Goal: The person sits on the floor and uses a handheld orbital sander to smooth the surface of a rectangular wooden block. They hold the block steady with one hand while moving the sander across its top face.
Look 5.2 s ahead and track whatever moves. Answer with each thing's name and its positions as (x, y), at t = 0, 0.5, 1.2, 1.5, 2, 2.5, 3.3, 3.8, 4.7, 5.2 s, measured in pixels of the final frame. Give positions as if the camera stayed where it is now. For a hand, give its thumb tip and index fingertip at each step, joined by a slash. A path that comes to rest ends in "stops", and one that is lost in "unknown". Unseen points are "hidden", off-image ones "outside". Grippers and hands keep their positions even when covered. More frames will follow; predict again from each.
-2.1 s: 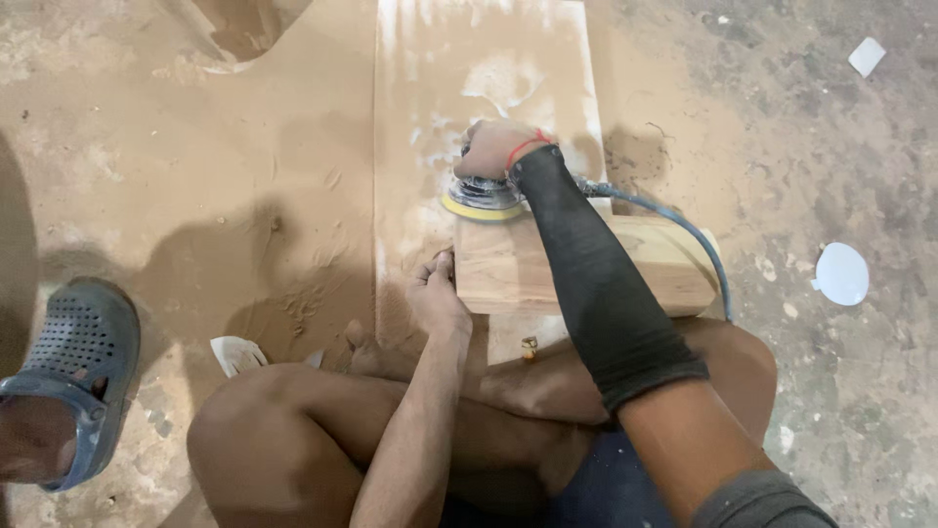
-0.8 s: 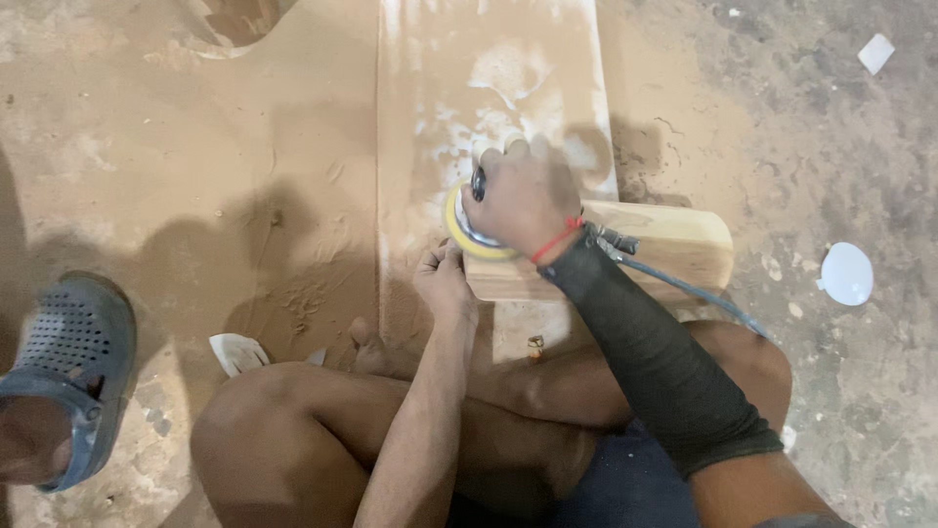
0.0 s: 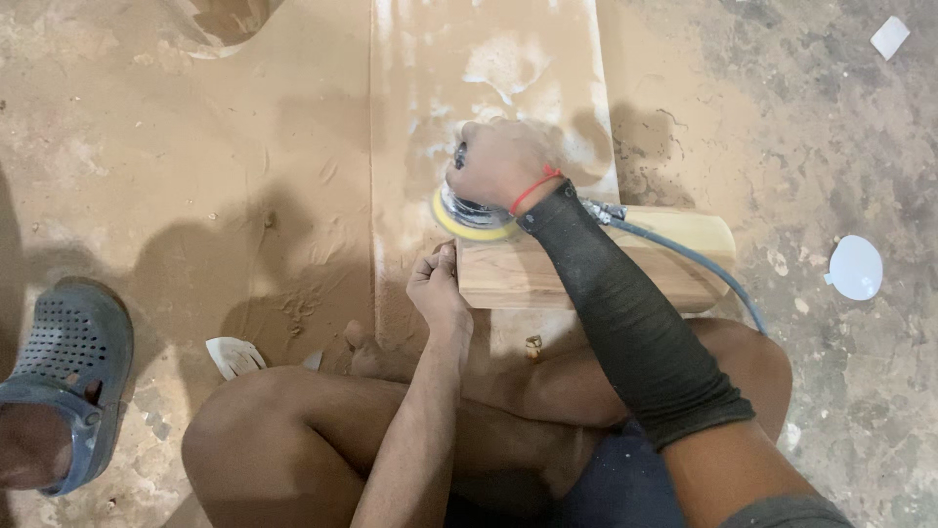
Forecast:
orbital sander with yellow pad: (478, 205) (474, 200) (481, 188) (515, 193) (516, 223) (519, 194) (522, 187) (538, 260) (548, 245) (551, 197)
right hand: (456, 168)/(467, 153) (458, 170)/(466, 155) (457, 171)/(472, 161) (496, 168)/(512, 152) (501, 198)/(517, 181) (495, 173)/(513, 155) (493, 150)/(495, 147) (515, 253)/(534, 223) (536, 226)/(558, 216) (529, 170)/(538, 150)

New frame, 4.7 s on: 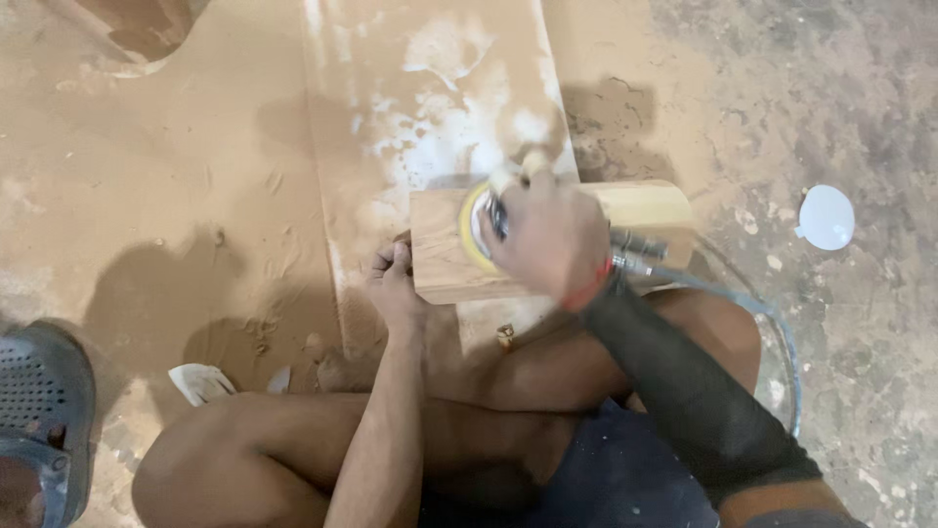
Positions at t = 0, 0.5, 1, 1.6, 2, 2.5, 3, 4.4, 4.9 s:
orbital sander with yellow pad: (501, 226) (507, 176) (518, 232) (524, 172) (540, 237) (542, 184) (528, 209) (499, 175) (522, 218)
rounded wooden block: (553, 242) (551, 243) (547, 244) (542, 247) (538, 244) (531, 250) (525, 251) (516, 250) (512, 228)
left hand: (399, 243)/(406, 246) (396, 240)/(404, 243) (398, 242)/(406, 244) (392, 243)/(402, 242) (389, 242)/(396, 243) (383, 246)/(392, 251) (382, 253)/(392, 260) (366, 255)/(379, 248) (367, 260)/(385, 245)
right hand: (486, 207)/(509, 195) (480, 151)/(488, 129) (503, 213)/(524, 194) (501, 152)/(512, 135) (519, 226)/(542, 211) (524, 157)/(532, 139) (505, 186)/(522, 163) (479, 153)/(484, 132) (504, 201)/(525, 189)

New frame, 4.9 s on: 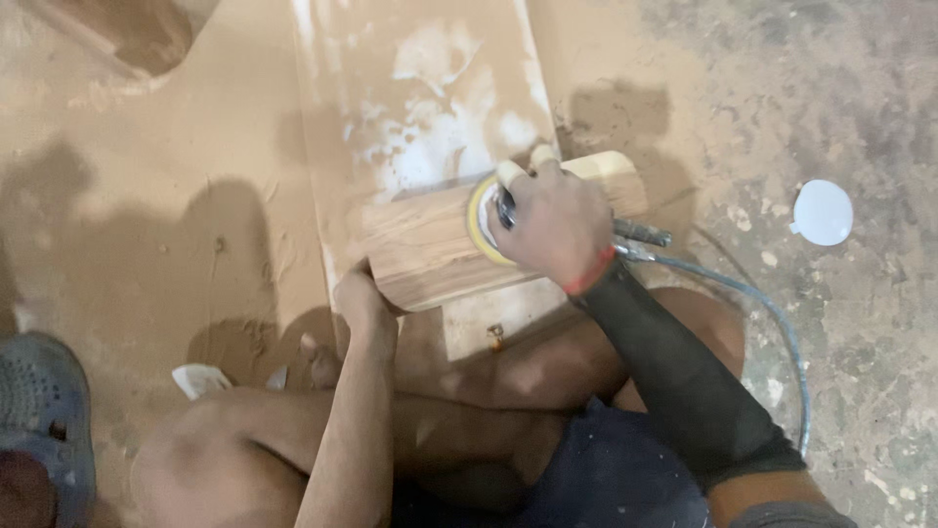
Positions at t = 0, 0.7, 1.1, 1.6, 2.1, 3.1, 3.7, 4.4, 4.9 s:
orbital sander with yellow pad: (509, 220) (521, 224) (533, 213) (530, 223) (541, 181) (531, 173) (572, 215) (568, 230) (494, 218)
rounded wooden block: (506, 232) (504, 253) (494, 257) (486, 246) (492, 248) (481, 249) (487, 249) (478, 259) (452, 229)
left hand: (364, 265)/(382, 251) (347, 259)/(368, 257) (354, 240)/(354, 214) (343, 213)/(350, 193) (361, 213)/(363, 201) (342, 216)/(357, 206) (343, 226)/(356, 217) (358, 271)/(369, 275) (304, 246)/(317, 270)
right hand: (490, 204)/(511, 192) (500, 205)/(528, 203) (516, 188)/(535, 175) (512, 205)/(527, 189) (524, 152)/(530, 131) (510, 146)/(516, 136) (559, 192)/(577, 177) (550, 210)/(569, 199) (473, 206)/(494, 189)

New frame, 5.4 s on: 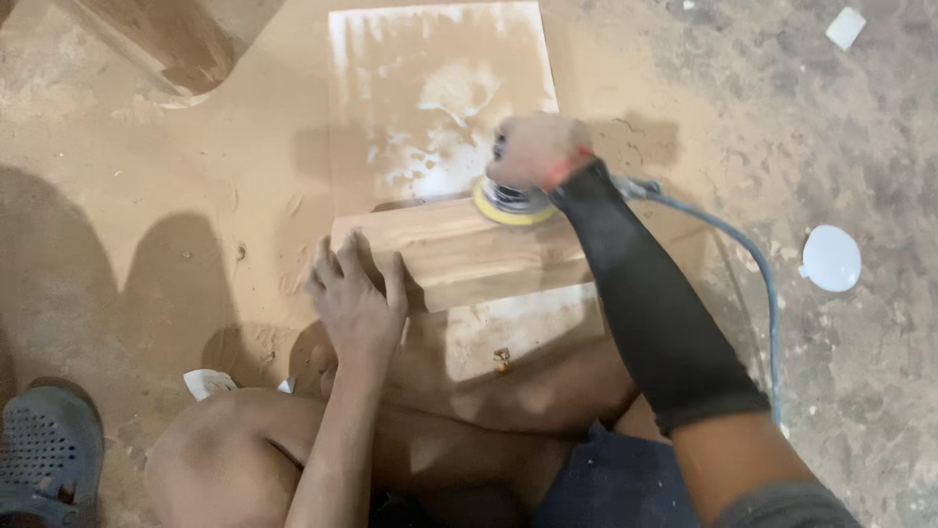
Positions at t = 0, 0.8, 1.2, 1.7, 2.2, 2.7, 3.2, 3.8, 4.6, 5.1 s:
orbital sander with yellow pad: (516, 192) (557, 261) (543, 206) (574, 243) (563, 202) (586, 226) (603, 192) (574, 190) (553, 196) (547, 190)
rounded wooden block: (466, 254) (471, 277) (466, 270) (464, 258) (471, 273) (462, 248) (476, 251) (474, 255) (478, 241) (477, 245)
left hand: (394, 261)/(350, 235) (458, 331)/(417, 229) (465, 325)/(440, 218) (466, 315)/(441, 210) (474, 324)/(446, 222) (468, 293)/(440, 203) (472, 299)/(446, 196) (473, 310)/(447, 208) (470, 290)/(441, 190) (469, 291)/(446, 188)
right hand: (498, 168)/(511, 153) (542, 241)/(555, 223) (523, 186)/(530, 165) (560, 224)/(575, 204) (546, 183)/(549, 156) (572, 208)/(592, 195) (589, 163)/(598, 149) (555, 170)/(560, 153) (535, 173)/(550, 156) (532, 164)/(542, 151)

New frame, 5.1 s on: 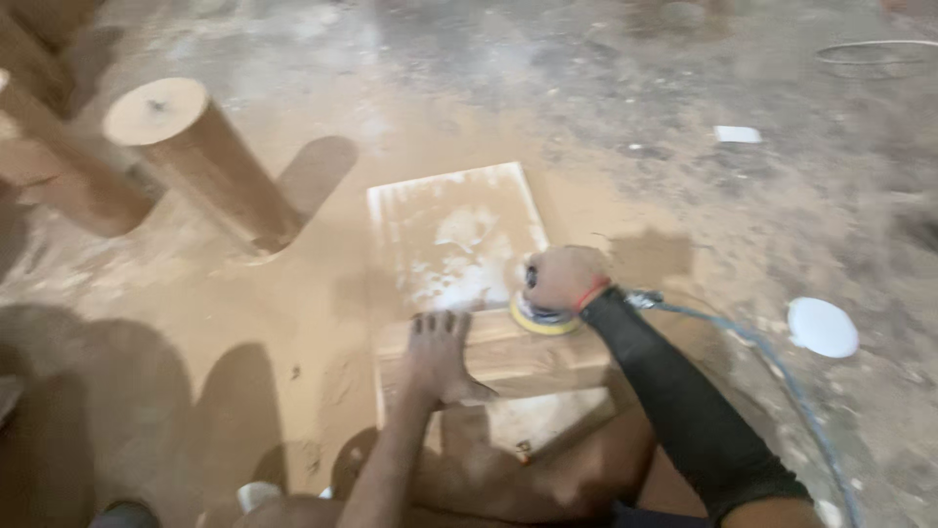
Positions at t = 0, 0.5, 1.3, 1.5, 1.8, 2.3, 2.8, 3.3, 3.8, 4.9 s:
orbital sander with yellow pad: (545, 307) (561, 316) (556, 310) (560, 312) (554, 309) (567, 323) (551, 318) (573, 352) (561, 315) (545, 318)
rounded wooden block: (492, 358) (498, 367) (495, 359) (497, 364) (500, 375) (491, 368) (495, 392) (498, 398) (497, 390) (509, 379)
left hand: (490, 400)/(462, 314) (499, 414)/(466, 325) (489, 401)/(459, 317) (492, 413)/(464, 326) (501, 426)/(470, 334) (497, 413)/(468, 328) (500, 434)/(467, 353) (503, 435)/(473, 369) (501, 437)/(467, 357) (470, 384)/(433, 350)
right hand: (529, 287)/(536, 277) (545, 297)/(556, 285) (535, 293)/(545, 281) (537, 293)/(547, 277) (530, 297)/(539, 285) (546, 308)/(557, 289) (527, 314)/(532, 301) (551, 334)/(560, 313) (538, 309)/(541, 289) (525, 305)/(530, 284)

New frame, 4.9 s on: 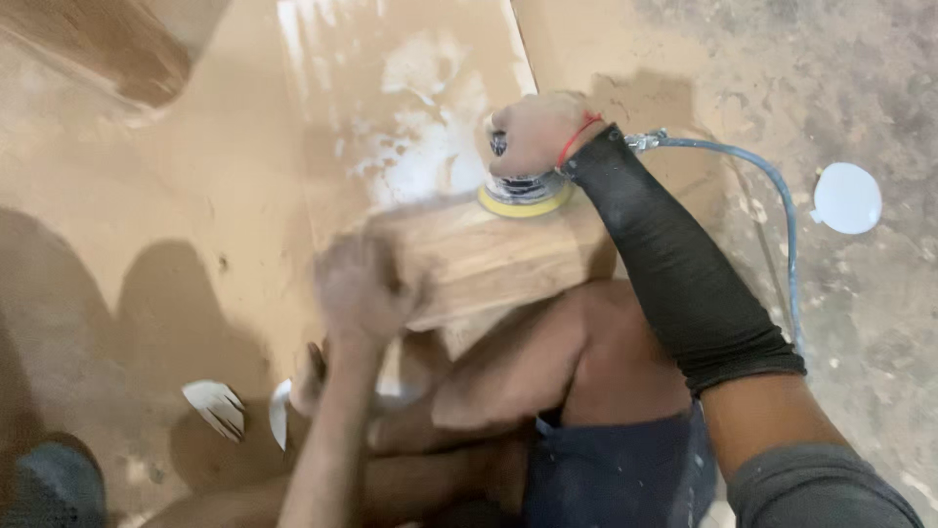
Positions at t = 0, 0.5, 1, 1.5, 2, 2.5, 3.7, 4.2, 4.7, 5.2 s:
orbital sander with yellow pad: (525, 183) (497, 201) (487, 181) (486, 197) (479, 166) (477, 214) (447, 219) (431, 175) (408, 244) (412, 180)
rounded wooden block: (476, 261) (465, 266) (467, 258) (478, 256) (474, 246) (479, 237) (504, 240) (501, 239) stops
left hand: (429, 269)/(380, 227) (327, 266)/(333, 251) (329, 258)/(336, 238) (340, 271)/(349, 249) (337, 267)/(345, 245) (329, 268)/(355, 247) (327, 275)/(365, 258) (328, 273)/(363, 258) (331, 276)/(357, 262) (326, 280)/(352, 266)
right hand: (499, 167)/(507, 135) (475, 177)/(481, 150) (456, 161)/(468, 141) (455, 171)/(473, 153) (446, 154)/(456, 132) (447, 181)/(479, 180) (420, 194)/(440, 176) (399, 167)/(413, 158) (382, 223)/(405, 202) (378, 159)/(393, 145)

